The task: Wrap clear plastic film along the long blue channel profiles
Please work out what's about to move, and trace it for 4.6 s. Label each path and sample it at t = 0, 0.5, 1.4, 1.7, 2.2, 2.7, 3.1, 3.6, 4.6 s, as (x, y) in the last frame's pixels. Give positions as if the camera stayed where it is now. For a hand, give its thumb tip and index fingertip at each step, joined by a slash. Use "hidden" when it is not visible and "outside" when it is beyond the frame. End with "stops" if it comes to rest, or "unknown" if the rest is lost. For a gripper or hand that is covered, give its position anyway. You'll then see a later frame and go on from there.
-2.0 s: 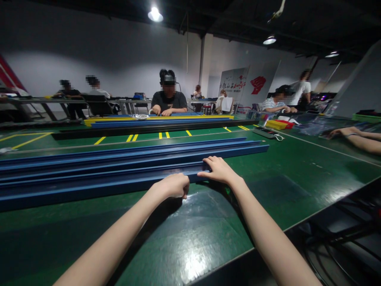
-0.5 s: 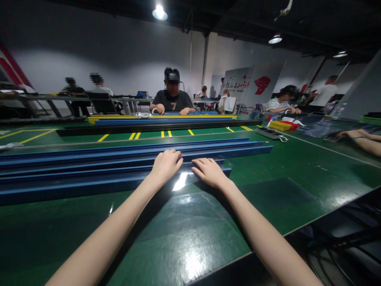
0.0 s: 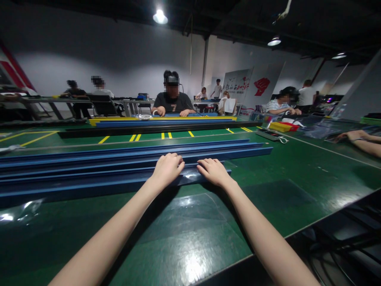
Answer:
clear plastic film strip: (148, 183) (148, 178) (144, 175) stops
left hand: (183, 162)/(182, 165) (186, 167)/(183, 168) (185, 170)/(178, 165) (188, 172)/(181, 165) (188, 169)/(185, 166) stops
right hand: (198, 167)/(198, 164) (207, 164)/(208, 164) (216, 162)/(216, 162) (206, 162)/(207, 160) (203, 164)/(206, 166) (210, 162)/(214, 164) (200, 165)/(202, 166) (212, 160)/(216, 165) (209, 160)/(213, 165)

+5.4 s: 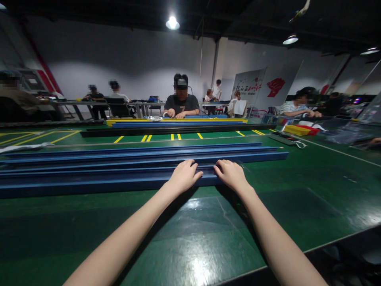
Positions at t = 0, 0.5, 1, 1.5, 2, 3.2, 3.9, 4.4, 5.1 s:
left hand: (202, 173)/(198, 167) (200, 173)/(196, 168) (199, 171)/(193, 168) (204, 175)/(201, 169) (199, 169)/(195, 170) (200, 172)/(199, 171) (196, 167)/(193, 171) (200, 173)/(198, 171) (201, 173)/(199, 170)

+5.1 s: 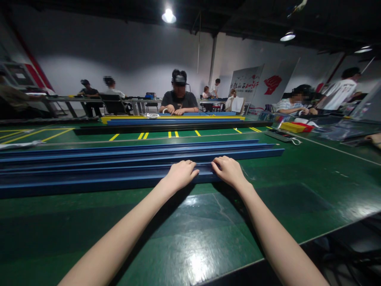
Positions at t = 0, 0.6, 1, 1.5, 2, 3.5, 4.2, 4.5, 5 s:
left hand: (199, 171)/(196, 168) (192, 168)/(187, 168) (202, 174)/(201, 169) (196, 167)/(191, 167) (197, 168)/(194, 168) (200, 171)/(200, 168) (192, 164)/(188, 168) (198, 168)/(197, 169) (199, 170)/(199, 167)
right hand: (213, 163)/(215, 166) (219, 159)/(221, 163) (214, 163)/(212, 162) (218, 159)/(218, 160) (217, 163)/(215, 163) (216, 164)/(213, 163) (223, 161)/(221, 161) (218, 163)/(216, 163) (219, 162)/(217, 162)

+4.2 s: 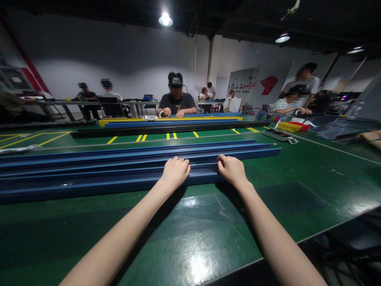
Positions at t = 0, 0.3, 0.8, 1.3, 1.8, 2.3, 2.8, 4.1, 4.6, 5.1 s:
left hand: (190, 165)/(186, 169) (196, 169)/(195, 170) (197, 171)/(197, 169) (194, 167)/(189, 170) (198, 173)/(198, 168) (194, 168)/(190, 170) (198, 172)/(197, 169) (212, 179)/(211, 173) (211, 176)/(211, 169) (211, 180)/(213, 173)
right hand: (221, 162)/(219, 162) (216, 164)/(214, 164) (217, 162)/(215, 162) (219, 162)/(218, 162) (213, 166)/(211, 165) (218, 162)/(217, 162) (213, 166)/(211, 166) (239, 157)/(235, 162) (237, 163)/(233, 167) (239, 166)/(234, 168)

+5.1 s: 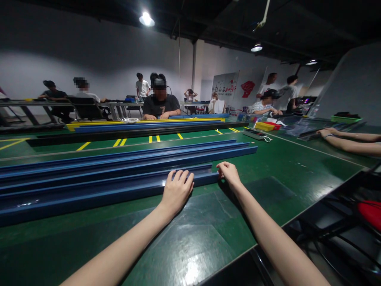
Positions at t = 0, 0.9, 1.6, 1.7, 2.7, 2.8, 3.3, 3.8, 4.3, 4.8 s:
right hand: (219, 166)/(215, 168) (214, 163)/(215, 170) (213, 164)/(215, 169) (213, 164)/(215, 168) (212, 168)/(215, 171) (212, 168)/(214, 171) (213, 169)/(214, 172) (213, 171)/(214, 173) stops

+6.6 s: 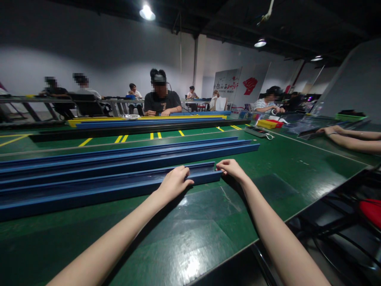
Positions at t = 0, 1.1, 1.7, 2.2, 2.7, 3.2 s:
right hand: (217, 166)/(217, 169) (218, 162)/(217, 165) (218, 163)/(218, 165) (218, 163)/(217, 165) (218, 164)/(218, 167) (207, 168)/(209, 172)

